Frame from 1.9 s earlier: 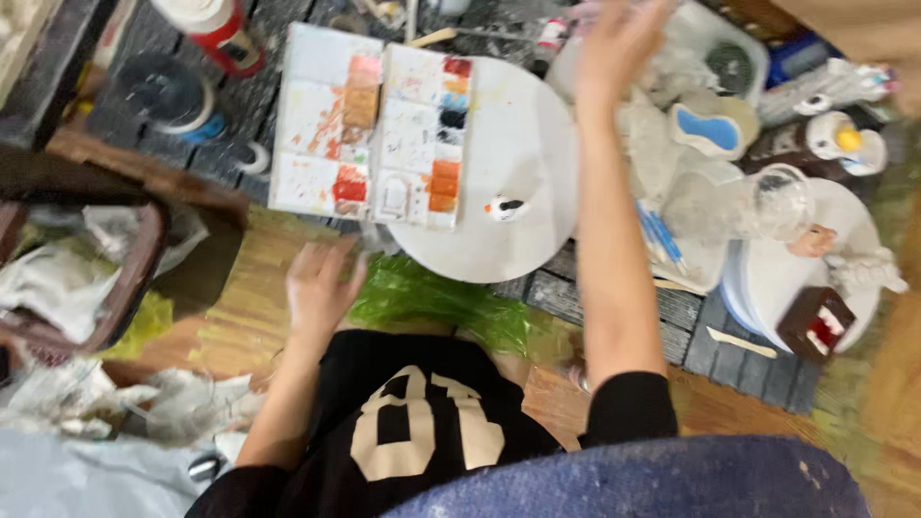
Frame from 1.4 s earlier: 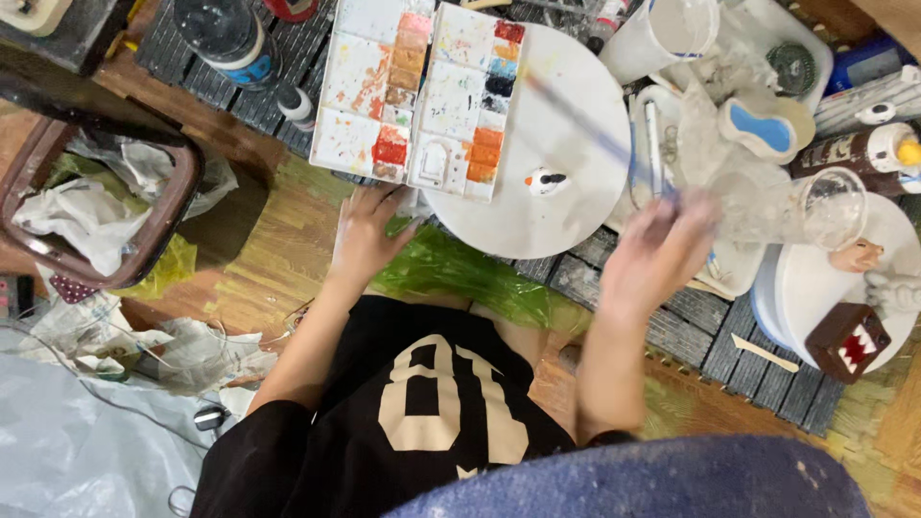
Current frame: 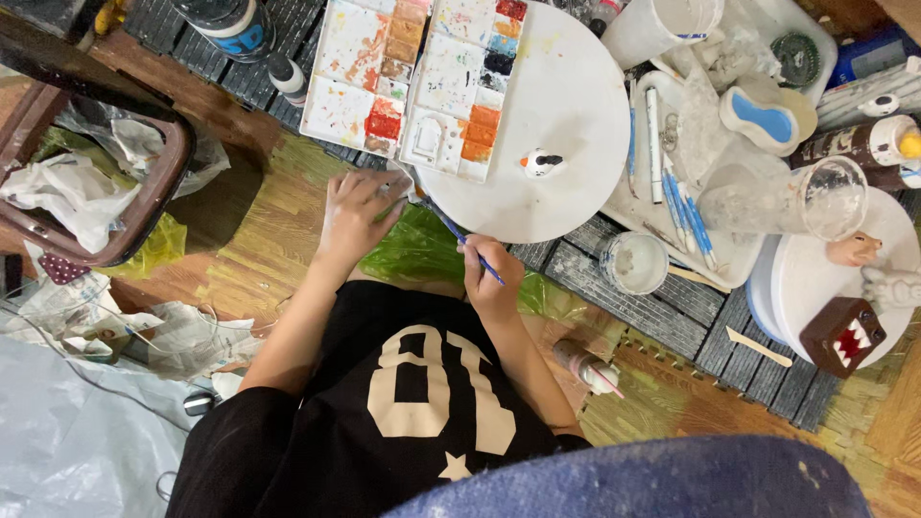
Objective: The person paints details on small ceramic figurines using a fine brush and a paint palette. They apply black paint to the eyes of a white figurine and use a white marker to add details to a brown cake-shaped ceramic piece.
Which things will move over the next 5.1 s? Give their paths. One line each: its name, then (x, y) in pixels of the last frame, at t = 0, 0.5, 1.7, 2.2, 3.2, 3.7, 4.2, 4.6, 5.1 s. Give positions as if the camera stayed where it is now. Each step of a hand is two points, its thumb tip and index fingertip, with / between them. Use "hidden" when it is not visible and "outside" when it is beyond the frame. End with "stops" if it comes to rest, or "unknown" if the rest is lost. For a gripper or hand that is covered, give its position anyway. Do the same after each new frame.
blue-handled paintbrush: (460, 237) (469, 254) (531, 227) (555, 213) (619, 232) (609, 226) (633, 228) (618, 225) (631, 236)
small white figurine with black and orange details: (541, 163) (541, 163) (541, 163) (541, 163) (541, 163) (552, 160) (555, 156) stops
left hand: (402, 203)/(406, 182) (397, 205)/(404, 187) (434, 204)/(421, 167) (433, 196)/(423, 164) (526, 192)/(526, 137) (543, 187)/(552, 127) (548, 176)/(553, 124) stops
right hand: (468, 241)/(473, 243) (480, 261)/(481, 259) (538, 230)/(542, 228) (569, 213)/(569, 211) (647, 240)/(639, 238) (639, 234)/(632, 231) (665, 238)/(652, 235) (649, 232)/(636, 231) (664, 244)/(649, 243)

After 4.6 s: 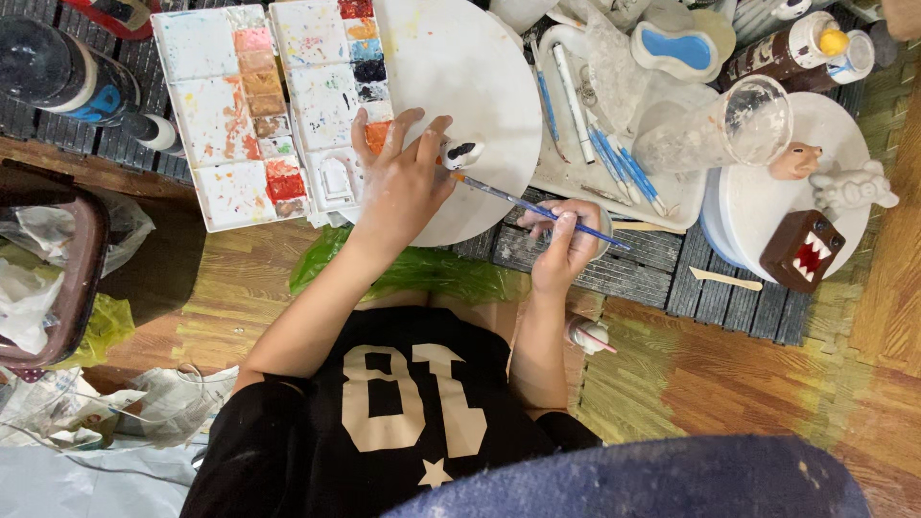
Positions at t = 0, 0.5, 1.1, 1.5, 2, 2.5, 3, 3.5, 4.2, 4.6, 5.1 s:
blue-handled paintbrush: (540, 211) (559, 216) (508, 222) (479, 227) (483, 204) (561, 202) (545, 203) (545, 210) (560, 208) (560, 210) (549, 212)
left hand: (452, 177)/(443, 127) (456, 177)/(443, 122) (353, 236)/(337, 209) (354, 235)/(347, 222) (353, 237)/(345, 233) (400, 221)/(373, 184) (460, 177)/(442, 87) (459, 174)/(440, 93) (456, 182)/(445, 118) (451, 186)/(445, 124) (450, 186)/(446, 118)
right hand: (571, 212)/(561, 211) (592, 218)/(578, 219) (533, 231)/(531, 223) (487, 228)/(486, 222) (482, 194)/(483, 202) (595, 205)/(584, 206) (572, 207)/(569, 203) (571, 227)/(570, 215) (585, 217)/(578, 208) (586, 217)/(578, 209) (570, 222)/(562, 212)

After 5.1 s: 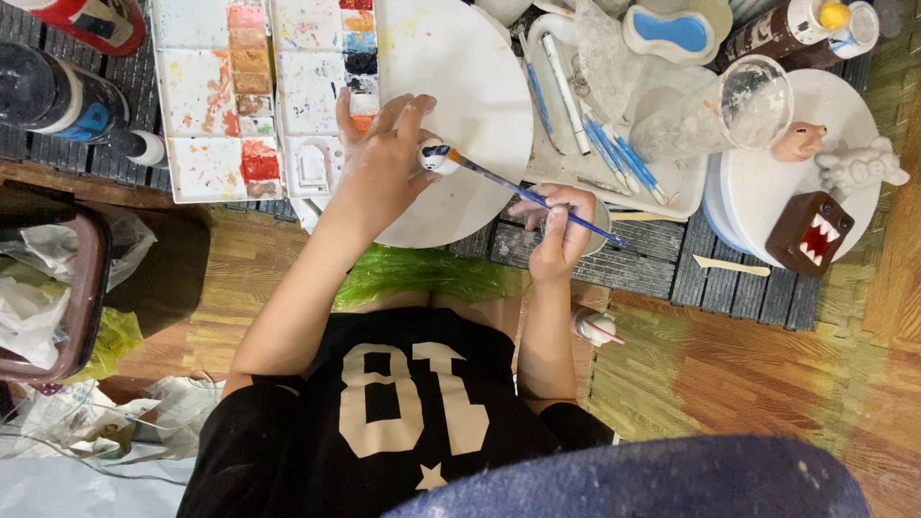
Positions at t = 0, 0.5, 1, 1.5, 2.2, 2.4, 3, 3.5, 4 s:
blue-handled paintbrush: (540, 200) (550, 195) (547, 210) (532, 220) (531, 225) (526, 227) (540, 222) (534, 202) (557, 204)
left hand: (439, 177)/(430, 107) (437, 179)/(428, 109) (444, 190)/(416, 103) (440, 181)/(431, 136) stops
right hand: (561, 209)/(554, 200) (576, 200)/(569, 192) (570, 223)/(567, 211) (547, 224)/(544, 216) (546, 228)/(539, 221) (540, 234)/(533, 227) (561, 230)/(553, 223) (532, 192)/(526, 191) (553, 197)/(545, 194)

